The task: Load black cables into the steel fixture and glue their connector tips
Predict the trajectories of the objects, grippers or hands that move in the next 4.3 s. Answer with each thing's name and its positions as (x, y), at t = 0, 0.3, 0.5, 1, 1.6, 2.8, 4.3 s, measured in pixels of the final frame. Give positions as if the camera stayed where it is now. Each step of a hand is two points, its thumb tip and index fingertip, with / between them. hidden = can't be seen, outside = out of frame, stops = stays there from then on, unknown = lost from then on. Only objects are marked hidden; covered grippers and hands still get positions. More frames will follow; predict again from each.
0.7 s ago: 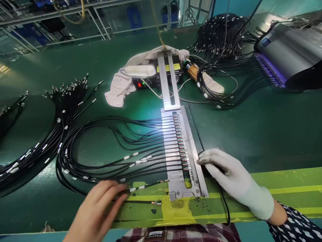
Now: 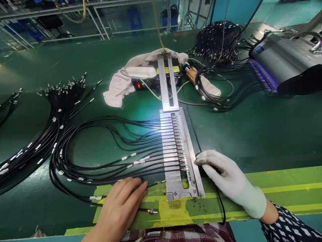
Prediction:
black cable with connector: (123, 190) (124, 182) (121, 181) (124, 178) (120, 182) (120, 182) hidden
black cable with connector: (97, 204) (97, 204) (97, 204) (97, 204) (113, 192) (120, 189) hidden
left hand: (139, 193)/(147, 185) (145, 185)/(149, 179) (161, 181)/(171, 177) (163, 181)/(175, 176) (150, 200)/(157, 198) (159, 187)/(169, 180) (178, 161)/(183, 156)
right hand: (205, 164)/(198, 166) (205, 163)/(198, 166) (205, 162)/(198, 166) (205, 160)/(198, 163) (205, 163)/(198, 166) (205, 162)/(198, 164) (214, 61)/(219, 55)

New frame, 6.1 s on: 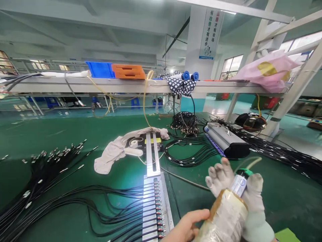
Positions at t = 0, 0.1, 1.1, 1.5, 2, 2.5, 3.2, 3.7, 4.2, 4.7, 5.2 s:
glue dispenser syringe: (237, 187) (227, 181) (189, 165) (179, 169) (174, 171) (173, 171) (172, 170) (173, 170) (173, 168) (173, 171) (174, 172)
tape-wrapped cardboard sleeve: hidden (213, 214) (189, 149) stops
right hand: (250, 178)/(220, 172) (239, 171)/(214, 173) (177, 170)/(176, 168) (168, 178)/(168, 174) (168, 186)/(166, 178) (167, 186)/(165, 177) (167, 185)/(165, 177) (167, 184)/(165, 176) (169, 182)/(166, 175) (167, 185)/(165, 178) (168, 187)/(166, 179)

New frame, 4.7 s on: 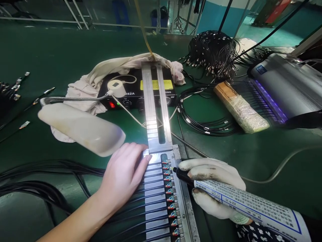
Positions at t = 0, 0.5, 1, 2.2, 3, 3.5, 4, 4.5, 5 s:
glue dispenser syringe: (241, 203) (244, 206) (241, 201) (245, 213) (247, 215) (246, 212) (244, 230) (249, 230) (249, 229)
right hand: (192, 189)/(189, 179) (194, 193)/(191, 181) (192, 191)/(190, 179) (195, 199)/(192, 187) (197, 200)/(194, 189) (196, 198)/(192, 186) (202, 209)/(196, 200) (204, 209)/(196, 200) (204, 209)/(197, 200)

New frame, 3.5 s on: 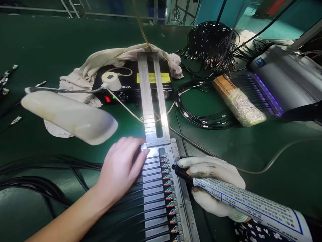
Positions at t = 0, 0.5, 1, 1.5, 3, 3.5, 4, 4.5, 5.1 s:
glue dispenser syringe: (240, 200) (237, 215) (242, 216) (242, 215) (241, 213) (244, 217) (247, 230) (246, 228) (245, 225)
right hand: (192, 188)/(189, 177) (198, 198)/(192, 190) (200, 198)/(193, 190) (200, 198)/(193, 190) (197, 197)/(192, 188) (201, 201)/(195, 191) (201, 211)/(194, 199) (202, 210)/(196, 199) (202, 209)/(196, 198)

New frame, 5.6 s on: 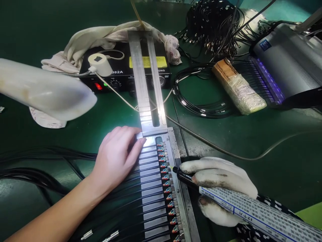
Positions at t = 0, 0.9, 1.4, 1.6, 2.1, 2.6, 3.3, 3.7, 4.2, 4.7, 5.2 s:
glue dispenser syringe: (243, 208) (255, 225) (246, 217) (247, 218) (249, 223) (247, 217) (251, 233) (254, 237) (252, 235) (249, 230) (256, 239)
right hand: (200, 194)/(193, 182) (208, 208)/(203, 194) (199, 203)/(193, 190) (198, 204)/(193, 190) (203, 204)/(196, 194) (198, 201)/(193, 189) (205, 216)/(197, 201) (204, 216)/(200, 207) (205, 215)/(200, 207) (205, 213)/(197, 200) (206, 221)/(201, 207)

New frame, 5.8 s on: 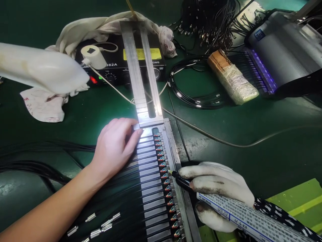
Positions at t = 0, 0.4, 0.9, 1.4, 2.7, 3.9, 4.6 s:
glue dispenser syringe: (240, 213) (240, 214) (239, 213) (240, 213) (249, 232) (251, 233) outside
right hand: (198, 201)/(192, 189) (198, 203)/(194, 192) (199, 201)/(194, 190) (199, 200)/(192, 188) (201, 218)/(195, 201) (204, 220)/(198, 202) (206, 231)/(199, 210)

